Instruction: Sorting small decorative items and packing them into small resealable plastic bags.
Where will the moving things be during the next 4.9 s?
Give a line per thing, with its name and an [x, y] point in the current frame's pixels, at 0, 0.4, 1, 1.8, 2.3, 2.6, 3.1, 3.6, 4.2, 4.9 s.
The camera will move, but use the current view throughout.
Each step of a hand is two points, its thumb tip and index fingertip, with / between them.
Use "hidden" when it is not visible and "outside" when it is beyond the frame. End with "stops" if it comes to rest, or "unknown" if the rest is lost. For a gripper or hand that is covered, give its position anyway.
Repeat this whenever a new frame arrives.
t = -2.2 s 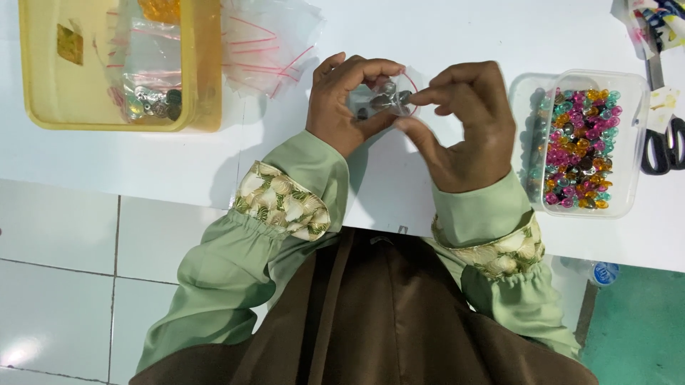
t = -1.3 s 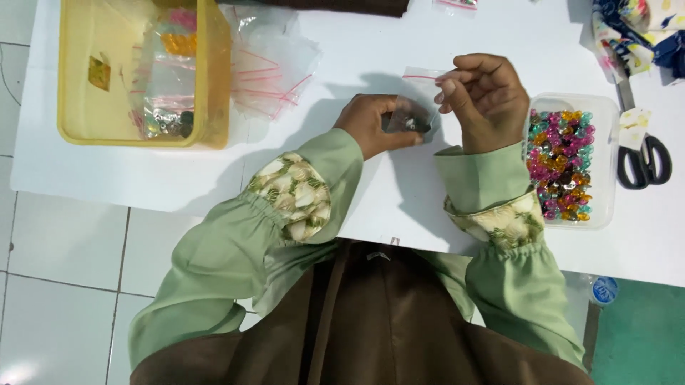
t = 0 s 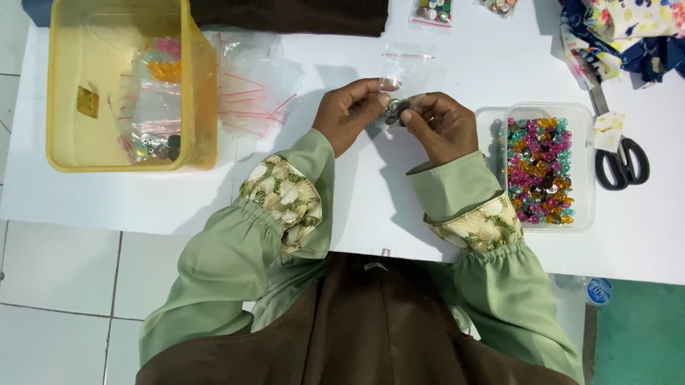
small zip bag of dark buttons: [402, 90] [406, 90] [400, 101] [389, 123] [387, 124] [388, 126] [392, 125] [387, 134] [390, 167] [398, 159]
left hand: [389, 99]/[395, 89] [395, 116]/[395, 103] [393, 117]/[393, 106] [389, 105]/[388, 100] [388, 99]/[388, 102] [388, 100]/[387, 105] [391, 106]/[383, 83] [394, 151]/[395, 127] [381, 172]/[389, 155] [384, 183]/[386, 161]
right hand: [400, 112]/[405, 105] [400, 109]/[404, 108] [395, 114]/[398, 116] [406, 102]/[404, 102] [411, 101]/[408, 106] [412, 104]/[410, 112] [416, 105]/[411, 109] [392, 154]/[387, 138] [402, 179]/[405, 173] [395, 186]/[400, 180]

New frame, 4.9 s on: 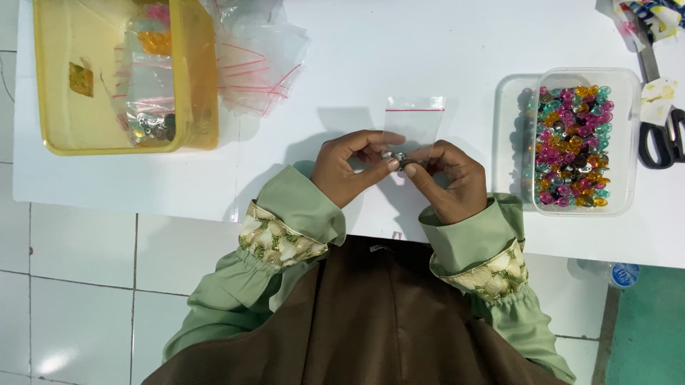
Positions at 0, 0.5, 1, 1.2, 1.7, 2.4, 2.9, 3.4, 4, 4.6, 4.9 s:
small zip bag of dark buttons: [410, 137] [404, 150] [400, 152] [381, 160] [140, 121] [153, 72] [154, 79] stops
left hand: [394, 163]/[396, 139] [389, 152]/[388, 146] [386, 161]/[383, 150] [365, 168]/[358, 166] [87, 124]/[89, 116] [156, 123]/[177, 117] [451, 143]/[467, 106] [558, 151]/[556, 156] [597, 133]/[623, 127] [622, 126]/[641, 119] [574, 159]/[590, 149]
right hand: [407, 166]/[413, 159] [402, 164]/[406, 162] [400, 163]/[402, 160] [390, 166]/[396, 166] [146, 108]/[135, 107] [264, 123]/[214, 121] [567, 180]/[562, 159] [591, 132]/[582, 110] [615, 134]/[626, 120] [588, 157]/[582, 145] [563, 149]/[559, 140]

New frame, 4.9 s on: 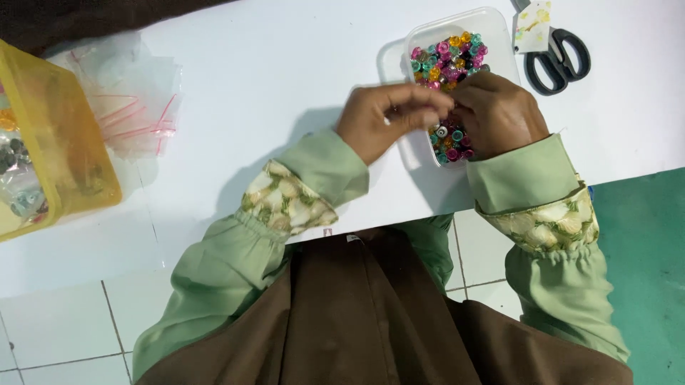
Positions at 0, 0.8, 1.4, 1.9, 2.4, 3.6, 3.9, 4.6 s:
bunch of pink buttons: hidden hidden hidden [282, 113] [221, 161] [253, 142] stops
left hand: [440, 118]/[450, 104] [396, 154]/[409, 146] [375, 103]/[386, 95] [329, 110]/[336, 97] [264, 142]/[270, 129] [401, 125]/[401, 138] [400, 116]/[405, 131] [289, 121]/[281, 112]
right hand: [452, 106]/[445, 98] [419, 81]/[413, 69] [399, 93]/[391, 88] [363, 117]/[376, 115] [282, 152]/[271, 141] [419, 118]/[422, 116] [425, 111]/[432, 117] [365, 126]/[359, 116]

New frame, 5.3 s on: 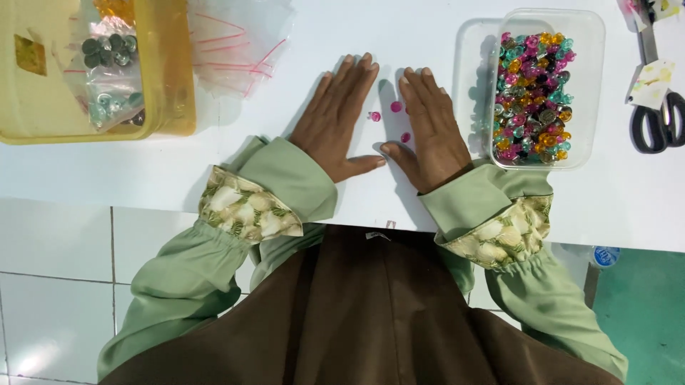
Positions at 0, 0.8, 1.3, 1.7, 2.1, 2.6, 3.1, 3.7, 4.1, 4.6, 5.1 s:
bunch of pink buttons: [392, 119] [408, 129] [405, 127] [399, 130] [398, 134] [390, 131] [396, 132] stops
left hand: [386, 160]/[373, 70] [422, 161]/[422, 68] [406, 162]/[412, 70] [400, 150]/[418, 88] [401, 148]/[420, 93] [387, 142]/[405, 95] [389, 148]/[406, 99] stops
right hand: [379, 143]/[404, 84] [419, 137]/[453, 65] [413, 139]/[409, 122] [435, 122]/[426, 120] [413, 137]/[415, 119] [412, 128]/[405, 119] [413, 141]/[408, 115] [419, 137]/[414, 114] [417, 136]/[412, 114] [421, 131]/[421, 110] [433, 127]/[427, 109]

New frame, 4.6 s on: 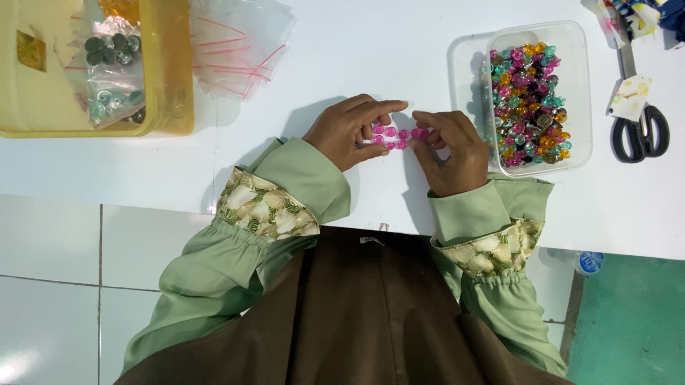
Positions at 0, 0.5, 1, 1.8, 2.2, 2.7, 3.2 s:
left hand: [384, 151]/[403, 107] [383, 151]/[400, 107] [382, 150]/[400, 105] [390, 150]/[406, 110] [389, 148]/[406, 114] [338, 147]/[335, 100] [272, 111]/[238, 68]
right hand: [416, 136]/[416, 115] [427, 133]/[422, 115] [420, 145]/[425, 124] [418, 138]/[416, 118] [415, 141]/[412, 122] [404, 156]/[398, 122] [253, 56]/[214, 14]

